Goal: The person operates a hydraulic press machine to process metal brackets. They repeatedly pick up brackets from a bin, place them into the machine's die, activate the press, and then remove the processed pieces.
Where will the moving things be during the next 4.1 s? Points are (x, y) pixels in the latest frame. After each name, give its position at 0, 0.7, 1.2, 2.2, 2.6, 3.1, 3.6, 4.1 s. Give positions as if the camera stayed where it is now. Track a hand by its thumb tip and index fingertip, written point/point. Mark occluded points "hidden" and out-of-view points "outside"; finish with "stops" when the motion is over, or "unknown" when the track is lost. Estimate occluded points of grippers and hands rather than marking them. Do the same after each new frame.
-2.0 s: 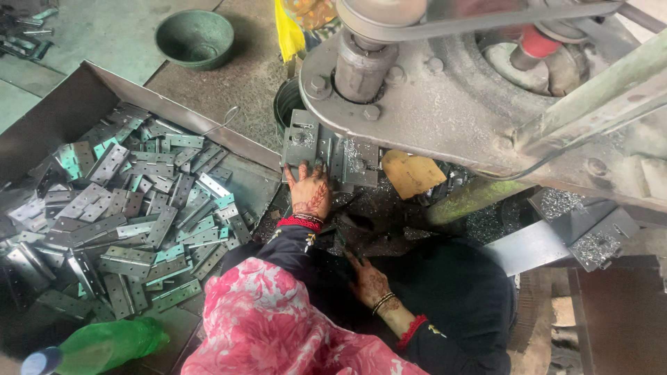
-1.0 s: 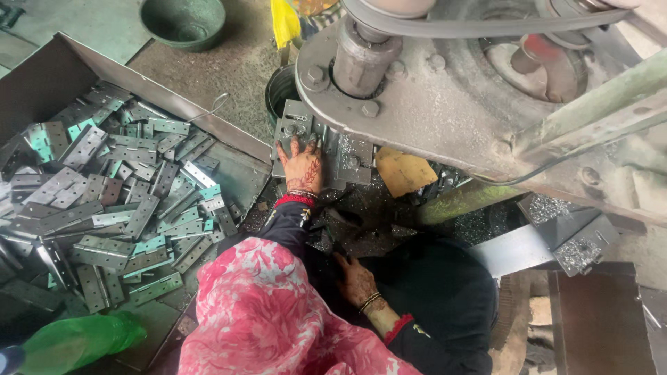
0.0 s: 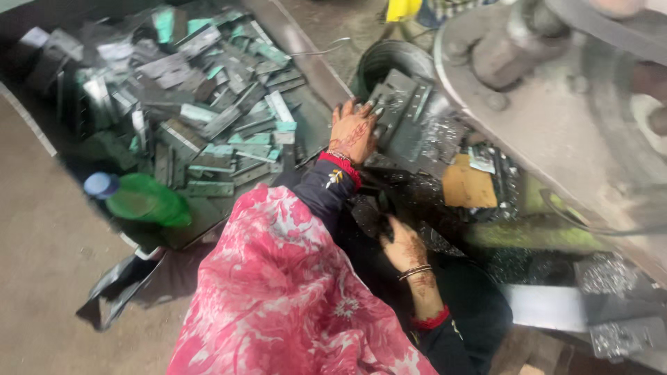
dark metal feed lever: (382, 210) (377, 203) (381, 201) (384, 202) (378, 205) (376, 218) (374, 217) (372, 222)
steel hinge bracket: hidden hidden (245, 169) (401, 135) (400, 135) (402, 131) stops
left hand: (372, 139)/(377, 114) (231, 165)/(232, 145) (234, 177)/(245, 157) (380, 137)/(392, 113) (381, 164)/(392, 138) (384, 155)/(394, 134) stops
right hand: (382, 236)/(388, 213) (382, 230)/(385, 209) (382, 233)/(386, 211) (372, 238)/(381, 215) (368, 239)/(377, 216) (368, 251)/(374, 224) (365, 250)/(371, 226) (361, 250)/(368, 225)

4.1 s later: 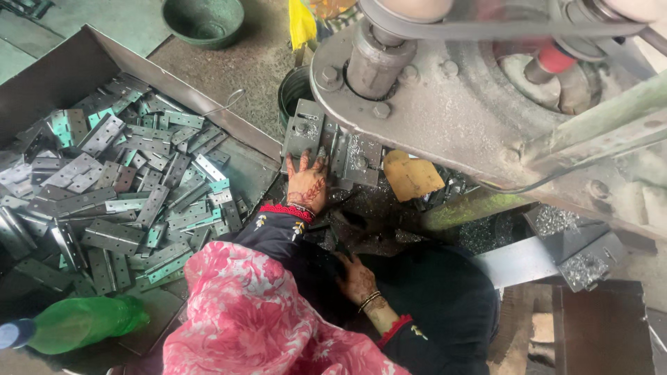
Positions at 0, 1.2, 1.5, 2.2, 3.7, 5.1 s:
dark metal feed lever: (338, 246) (340, 243) (339, 228) stops
steel hinge bracket: (333, 149) (336, 146) (337, 144) (333, 148) (339, 162) (334, 143)
left hand: (324, 180)/(329, 157) (325, 161)/(331, 144) (327, 154)/(333, 136) (322, 175)/(327, 156) (322, 184)/(325, 157) (324, 156)/(328, 139)
right hand: (337, 276)/(335, 249) (339, 276)/(340, 250) (341, 263)/(344, 239) (340, 265)/(340, 240) (346, 195)/(343, 180) (340, 266)/(342, 241)

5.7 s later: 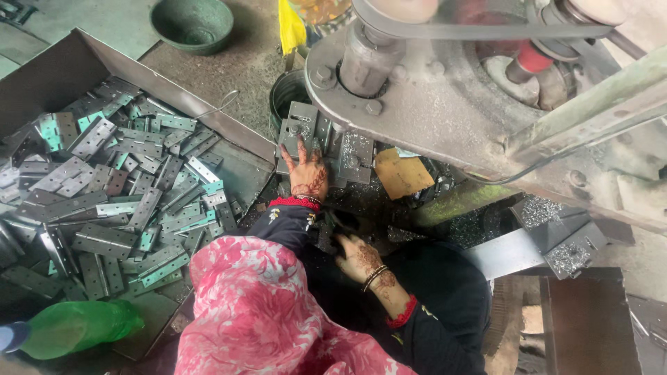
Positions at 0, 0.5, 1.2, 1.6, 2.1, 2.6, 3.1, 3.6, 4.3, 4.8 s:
dark metal feed lever: (332, 225) (335, 242) (334, 235) (325, 224) (322, 223) (324, 222) (322, 224) (324, 226) (322, 214) (322, 215)
steel hinge bracket: (327, 140) (327, 134) (325, 122) hidden hidden hidden hidden hidden hidden hidden
steel hinge bracket: hidden hidden hidden hidden hidden (150, 234) (160, 245) (160, 263) (174, 231) (186, 206)
left hand: (320, 170)/(321, 152) (323, 171)/(323, 158) (317, 159)/(318, 137) (198, 222)/(191, 207) (185, 267)/(181, 240) (160, 241)/(163, 226) (174, 258)/(175, 239) (180, 275)/(168, 249) (198, 245)/(185, 225) (202, 196)/(196, 185)
right hand: (337, 260)/(337, 236) (338, 274)/(334, 249) (338, 261)/(337, 236) (335, 250)/(333, 232) (333, 248)/(329, 230) (332, 254)/(330, 234) (329, 258)/(329, 239) (331, 260)/(330, 241) stops

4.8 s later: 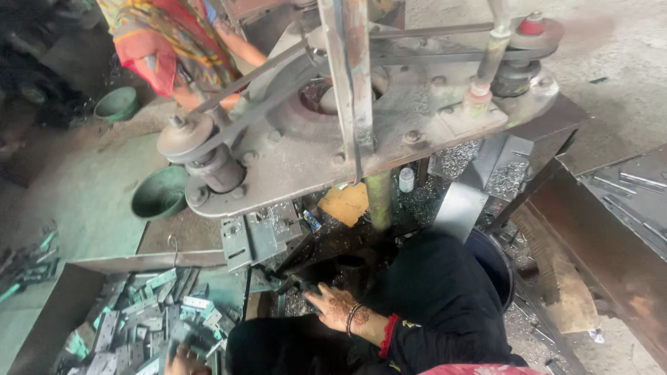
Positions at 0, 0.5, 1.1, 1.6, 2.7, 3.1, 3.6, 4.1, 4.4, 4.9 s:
dark metal feed lever: (294, 281) (296, 287) (298, 282) (298, 285) (306, 300) (299, 293) (298, 291) (306, 298) (303, 298) (300, 293)
steel hinge bracket: (183, 339) (256, 235) (254, 239) (254, 239) (259, 234) (256, 234) (256, 231) (257, 231) (258, 228) (258, 224)
left hand: (191, 323)/(185, 317) (261, 255)/(249, 236) (266, 260)/(260, 246) (266, 261)/(263, 247) (262, 260)/(259, 247) (264, 262)/(260, 254) (263, 258)/(259, 248) (262, 258)/(259, 245) (259, 249)/(257, 236) (255, 241)/(254, 228)
right hand: (322, 317)/(306, 294) (321, 323)/(304, 297) (316, 319)/(301, 294) (316, 320)/(301, 294) (330, 335)/(325, 300) (322, 324)/(318, 290) (322, 322)/(318, 289) (337, 335)/(331, 299) (331, 334)/(324, 297) (324, 326)/(322, 292)

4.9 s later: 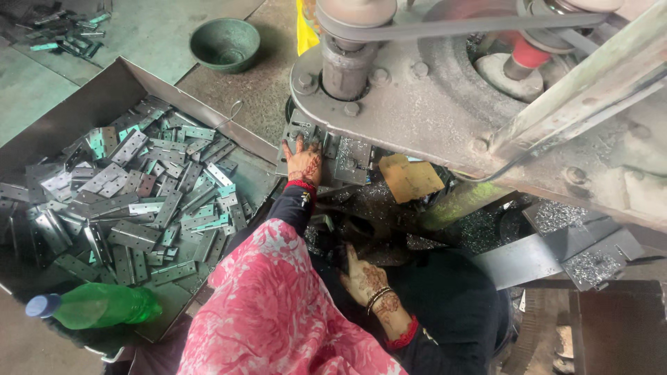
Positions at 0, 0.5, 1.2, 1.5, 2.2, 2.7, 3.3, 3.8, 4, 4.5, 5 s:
dark metal feed lever: (335, 233) (334, 229) (337, 230) (335, 231) (339, 223) (330, 223) (328, 216) (333, 234) (332, 223) stops
steel hinge bracket: (326, 143) (325, 141) (328, 147) (322, 153) (322, 174) (337, 171) (327, 159) (328, 152) (329, 147) (329, 145) (331, 140)
left hand: (315, 157)/(320, 144) (317, 150)/(320, 138) (318, 158)/(321, 144) (317, 191)/(314, 173) (311, 182)/(313, 167) (303, 169)/(306, 147) (318, 185)/(321, 176) (317, 178)/(320, 164) (318, 170)/(323, 153) (319, 164)/(323, 146) (321, 165)/(325, 148)
right hand: (340, 275)/(353, 244) (340, 274)/(351, 240) (340, 273)/(352, 240) (338, 270)/(349, 237) (347, 243)/(357, 218) (349, 188)/(356, 178) (331, 225)/(333, 204) (333, 277)/(334, 245) (337, 263)/(338, 237) stops

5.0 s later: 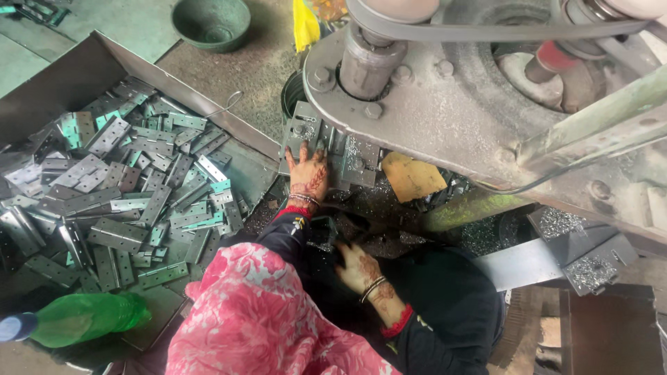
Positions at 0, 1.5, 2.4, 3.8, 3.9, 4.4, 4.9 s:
steel hinge bracket: (332, 142) (241, 189) hidden hidden hidden hidden hidden
steel hinge bracket: hidden hidden (192, 242) (330, 167) (327, 165) (329, 165) (329, 157)
left hand: (322, 168)/(326, 150) (252, 201)/(247, 185) (204, 246)/(184, 236) (331, 195)/(324, 186) (330, 188)/(324, 188) (311, 187)/(307, 171) (318, 184)/(318, 177)

